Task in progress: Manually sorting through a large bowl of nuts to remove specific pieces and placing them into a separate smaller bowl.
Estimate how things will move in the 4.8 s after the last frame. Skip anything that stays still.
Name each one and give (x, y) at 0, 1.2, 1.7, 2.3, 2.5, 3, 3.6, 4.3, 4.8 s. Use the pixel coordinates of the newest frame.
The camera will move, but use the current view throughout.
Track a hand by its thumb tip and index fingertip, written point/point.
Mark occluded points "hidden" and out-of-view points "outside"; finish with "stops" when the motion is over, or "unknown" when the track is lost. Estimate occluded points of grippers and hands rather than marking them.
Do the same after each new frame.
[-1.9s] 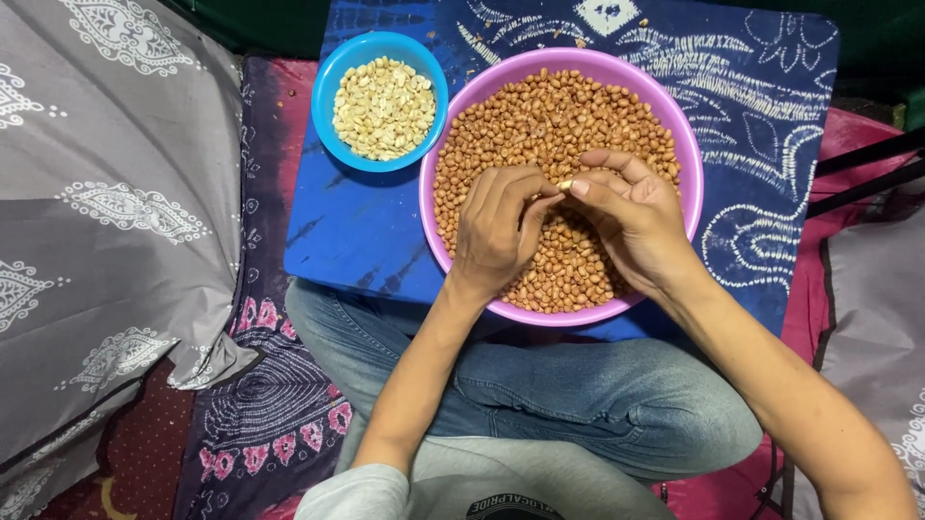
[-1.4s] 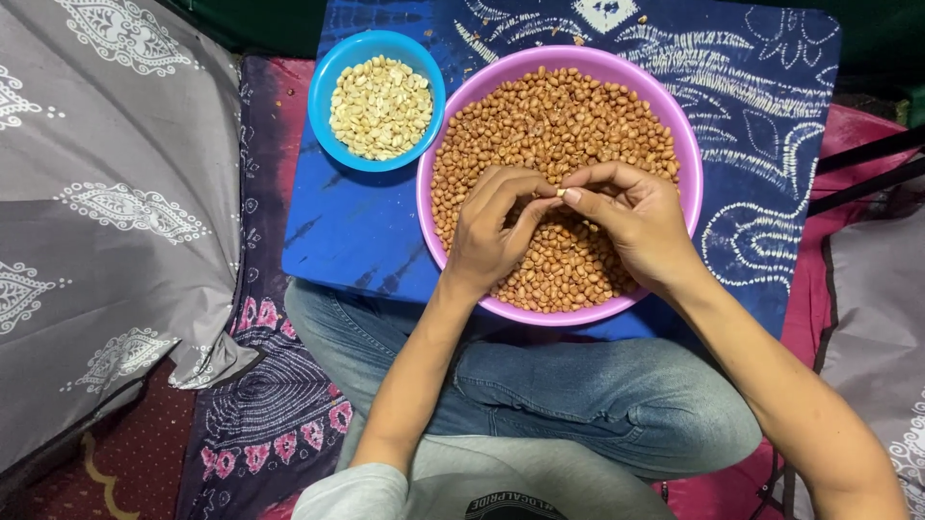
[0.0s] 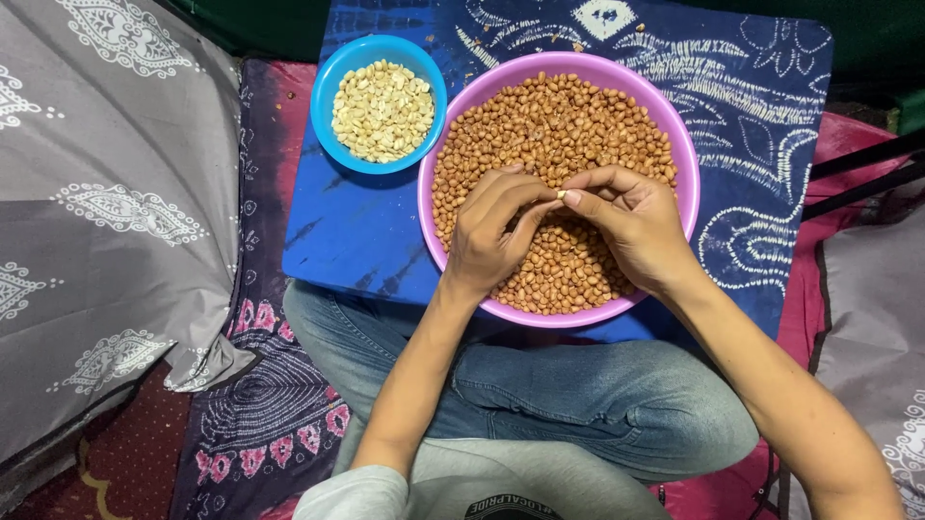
pale peeled peanut: (561, 194) (559, 190) (559, 192) (558, 193) (557, 195) (557, 192) (546, 195) (551, 190) (530, 192)
left hand: (554, 199)/(553, 190) (550, 199)/(549, 195) (548, 197)/(552, 193) (553, 201)/(554, 201) (550, 202)/(551, 201) (552, 200)/(554, 196) (532, 193)/(551, 182) (552, 204)/(551, 193) (525, 191)/(528, 185)
right hand: (569, 199)/(568, 184) (569, 194)/(568, 178) (568, 196)/(572, 180) (565, 199)/(571, 182) (564, 201)/(568, 183) (563, 196)/(562, 181) (557, 195)/(567, 179) (559, 182)/(543, 193) (560, 238)/(552, 227)

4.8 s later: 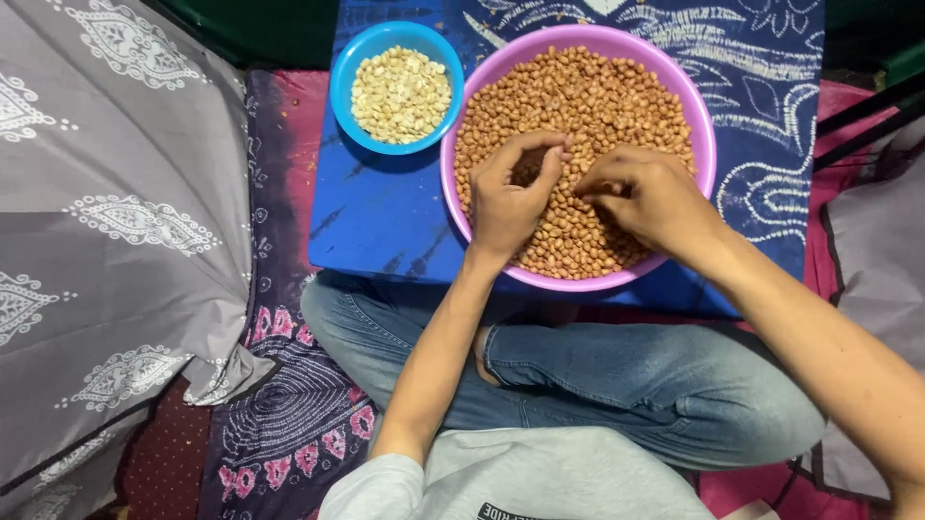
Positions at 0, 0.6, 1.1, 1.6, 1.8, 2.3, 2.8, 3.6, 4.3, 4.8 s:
pale peeled peanut: (565, 147) (583, 155) (614, 144) (612, 138) (613, 139) (606, 127) (603, 132) (601, 135) stops
left hand: (560, 148)/(564, 140) (583, 159)/(583, 150) (603, 154)/(594, 136) (595, 140)/(611, 129) (596, 137)/(600, 116) (593, 132)/(601, 123) (594, 129)/(599, 128) (589, 135)/(594, 132) (594, 144)/(602, 136) (593, 146)/(601, 141)
right hand: (591, 201)/(583, 190) (652, 180)/(626, 156) (618, 156)/(616, 144) (620, 148)/(614, 130) (625, 149)/(626, 121) (615, 139)/(632, 96) (613, 140)/(634, 98) (612, 146)/(627, 108) (613, 143)/(632, 104) (613, 143)/(632, 102)

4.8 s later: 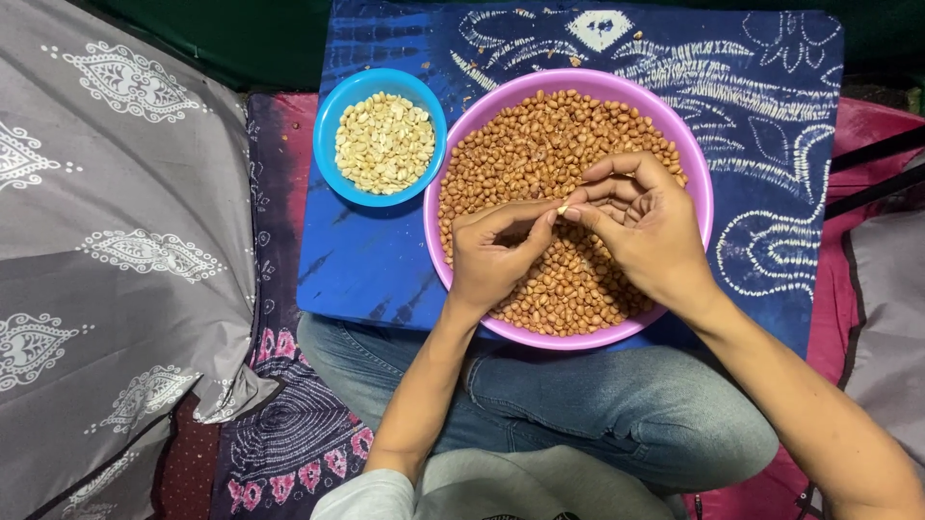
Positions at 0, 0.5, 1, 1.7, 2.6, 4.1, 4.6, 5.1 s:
pale peeled peanut: (562, 209) (562, 210) (569, 222) (517, 249) (386, 161) hidden hidden hidden
handful of brown peanuts: hidden hidden hidden hidden hidden (563, 221) (539, 218) (544, 203)
left hand: (552, 218)/(558, 214) (550, 220)/(557, 212) (552, 234)/(554, 226) (501, 256)/(510, 241) (367, 170)/(377, 155) (495, 229)/(490, 174) (504, 231)/(518, 177) (507, 222)/(525, 178)
right hand: (576, 211)/(594, 170) (576, 212)/(593, 173) (575, 234)/(582, 188) (526, 257)/(517, 217) (416, 165)/(399, 157) (642, 234)/(620, 177) (573, 244)/(545, 190) (594, 227)/(565, 163)

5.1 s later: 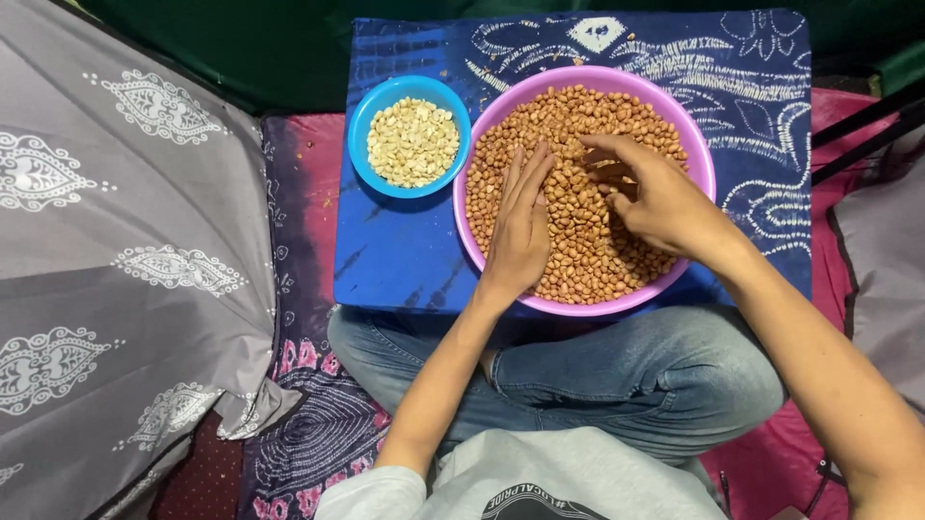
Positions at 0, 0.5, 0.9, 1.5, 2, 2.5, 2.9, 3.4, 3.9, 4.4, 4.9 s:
left hand: (539, 193)/(554, 151) (556, 193)/(578, 162) (583, 187)/(594, 166) (596, 169)/(598, 154) (580, 172)/(577, 150) (579, 175)/(571, 146) (578, 177)/(573, 159) (578, 173)/(574, 153) (584, 174)/(584, 156) (584, 173)/(586, 157) (588, 178)/(600, 167)
right hand: (618, 195)/(588, 138) (613, 200)/(589, 142) (602, 196)/(594, 171) (609, 163)/(632, 106) (589, 179)/(591, 157) (590, 184)/(587, 169) (592, 184)/(587, 177) (593, 179)/(589, 167) (599, 171)/(591, 161) (605, 167)/(590, 165) (600, 178)/(602, 168)

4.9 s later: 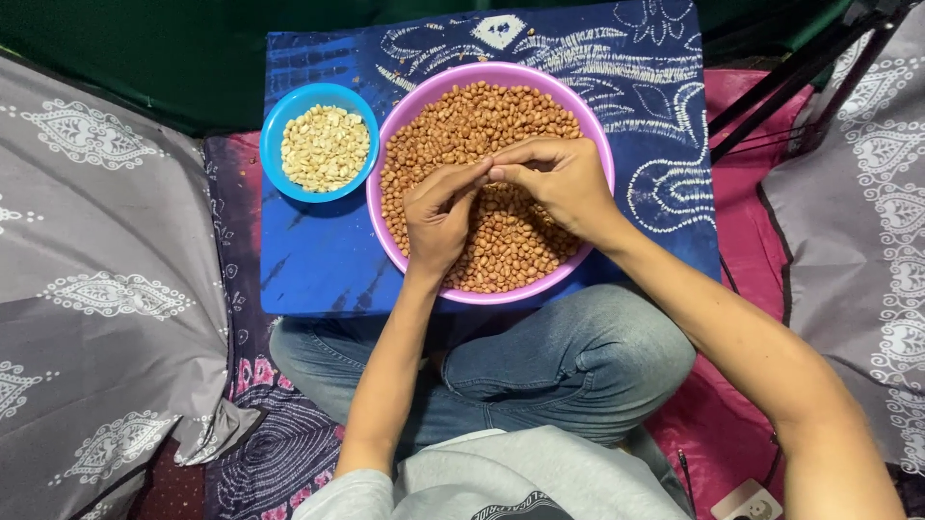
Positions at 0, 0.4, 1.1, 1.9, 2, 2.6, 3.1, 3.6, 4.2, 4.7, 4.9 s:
brown-skinned peanut: (490, 168) (486, 171) (489, 171) (481, 169) (481, 169) (472, 180) (484, 175) (482, 169) (483, 177) stops
left hand: (485, 176)/(490, 164) (481, 176)/(476, 158) (488, 171)/(481, 165) (477, 171)/(479, 162) (476, 171)/(476, 162) (477, 182)/(472, 179) (478, 175)/(475, 171) (482, 178)/(474, 169) (489, 185)/(484, 167) stops
right hand: (495, 175)/(494, 166) (496, 183)/(483, 167) (497, 179)/(491, 170) (495, 174)/(478, 168) (493, 178)/(479, 164) (486, 181)/(470, 173) (488, 176)/(492, 147) (491, 170)/(486, 135) (496, 171)/(495, 151) (498, 174)/(497, 124) (497, 174)/(498, 123)

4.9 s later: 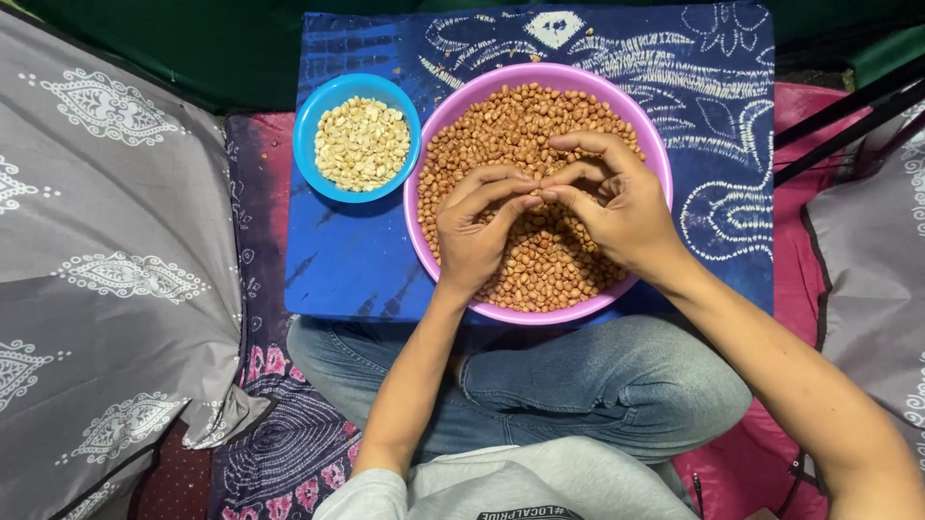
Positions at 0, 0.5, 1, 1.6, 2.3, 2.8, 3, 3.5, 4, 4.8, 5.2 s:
left hand: (537, 195)/(534, 182) (556, 202)/(547, 178) (536, 189)/(540, 184) (537, 192)/(539, 187) (537, 209)/(536, 201) (535, 210)/(536, 202) (529, 196)/(537, 193) (540, 198)/(535, 189) (541, 194)/(540, 183) (541, 196)/(534, 180) (538, 200)/(530, 187)
right hand: (551, 188)/(559, 133) (553, 190)/(565, 137) (559, 192)/(556, 167) (543, 202)/(533, 186) (547, 209)/(538, 197) (550, 208)/(543, 201) (546, 200)/(541, 196) (555, 186)/(550, 182) (547, 184)/(557, 157) (549, 187)/(559, 143) (543, 189)/(552, 143)

